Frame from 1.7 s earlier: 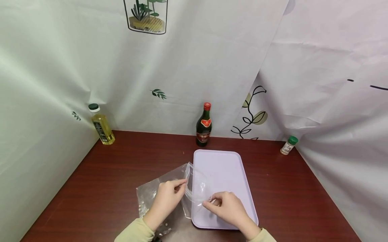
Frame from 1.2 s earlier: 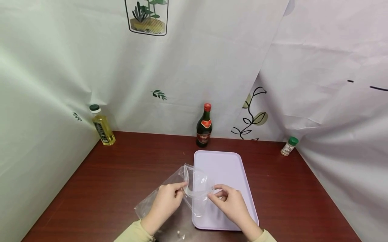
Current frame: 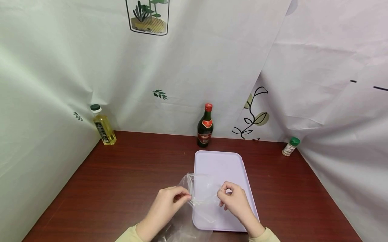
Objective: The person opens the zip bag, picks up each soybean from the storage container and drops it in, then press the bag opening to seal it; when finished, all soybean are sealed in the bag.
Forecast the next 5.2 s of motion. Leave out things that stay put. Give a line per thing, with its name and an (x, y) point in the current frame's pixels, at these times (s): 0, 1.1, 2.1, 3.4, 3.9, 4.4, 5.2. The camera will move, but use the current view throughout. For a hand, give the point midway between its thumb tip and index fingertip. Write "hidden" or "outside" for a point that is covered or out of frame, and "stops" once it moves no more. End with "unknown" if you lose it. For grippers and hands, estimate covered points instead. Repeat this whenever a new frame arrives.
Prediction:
clear plastic zip bag with soybeans: (187, 215) (191, 218) (191, 217) (197, 218) (195, 219) (197, 217) (190, 224)
left hand: (187, 200) (174, 187) (167, 185) (166, 185) (165, 184) (170, 180) (196, 193)
right hand: (218, 198) (218, 201) (221, 194) (225, 186) (223, 186) (224, 187) (208, 196)

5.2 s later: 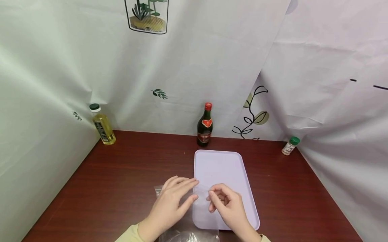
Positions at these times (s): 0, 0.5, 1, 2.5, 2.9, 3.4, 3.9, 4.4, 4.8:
clear plastic zip bag with soybeans: (190, 223) (190, 227) (191, 229) (190, 232) (192, 233) (196, 234) (193, 236) (194, 238) (193, 234)
left hand: (195, 192) (197, 201) (198, 206) (198, 209) (201, 210) (199, 209) (197, 214) (195, 218) (190, 217)
right hand: (207, 196) (203, 202) (202, 207) (202, 210) (203, 210) (202, 211) (198, 218) (205, 223) (207, 220)

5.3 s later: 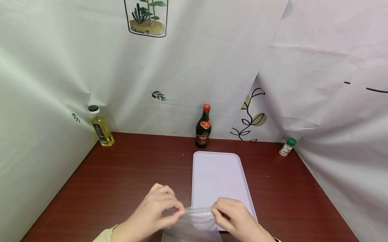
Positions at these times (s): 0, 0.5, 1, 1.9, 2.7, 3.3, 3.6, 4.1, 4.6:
clear plastic zip bag with soybeans: (192, 232) (191, 231) (189, 230) (190, 228) (172, 214) (169, 211) (162, 207) (166, 199) (167, 198)
left hand: (180, 216) (169, 217) (158, 214) (151, 209) (142, 180) (139, 174) (137, 170) (143, 167) (145, 169)
right hand: (211, 217) (215, 216) (219, 214) (223, 210) (200, 184) (193, 177) (186, 175) (188, 168) (188, 169)

